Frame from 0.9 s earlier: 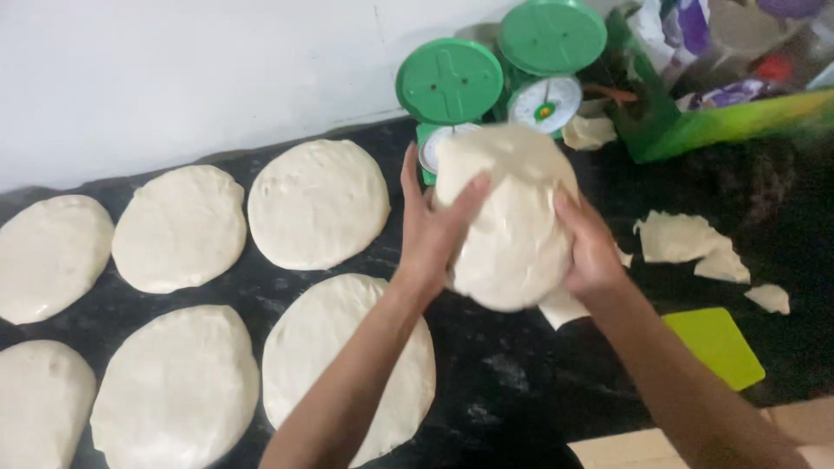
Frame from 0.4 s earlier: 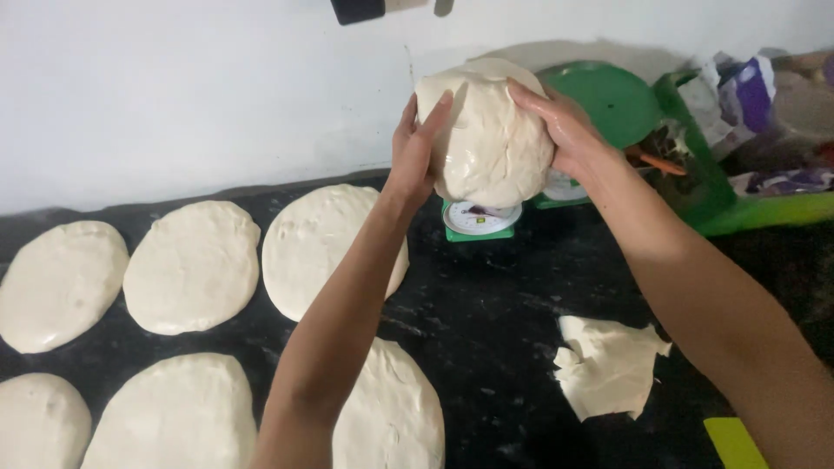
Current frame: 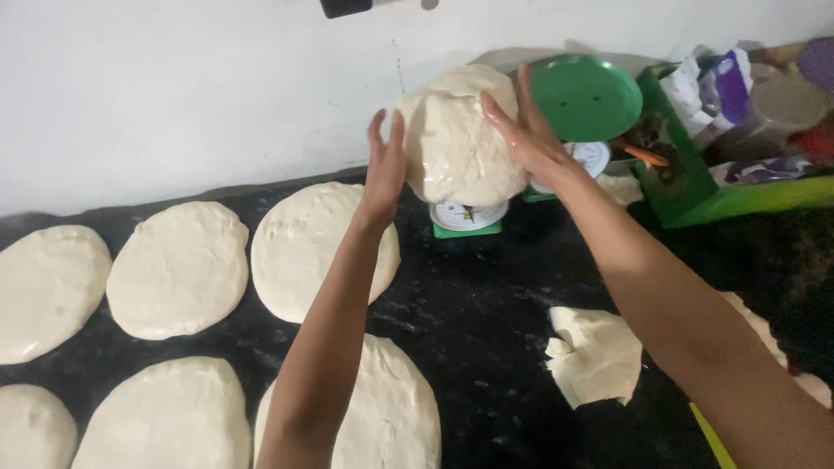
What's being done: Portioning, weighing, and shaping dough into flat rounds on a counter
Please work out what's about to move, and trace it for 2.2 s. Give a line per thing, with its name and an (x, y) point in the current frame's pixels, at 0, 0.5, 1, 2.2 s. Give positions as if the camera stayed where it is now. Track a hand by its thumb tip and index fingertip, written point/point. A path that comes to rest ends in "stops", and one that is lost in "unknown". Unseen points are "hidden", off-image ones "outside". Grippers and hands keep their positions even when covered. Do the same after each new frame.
large lump of dough: (463, 137) (434, 152) (434, 152) (548, 157)
left hand: (399, 116)/(382, 113) (348, 143)/(381, 142) (322, 220)/(334, 212) unknown
right hand: (484, 101)/(523, 60) (519, 124)/(544, 89) (689, 298)/(700, 271) (596, 125)/(573, 113)

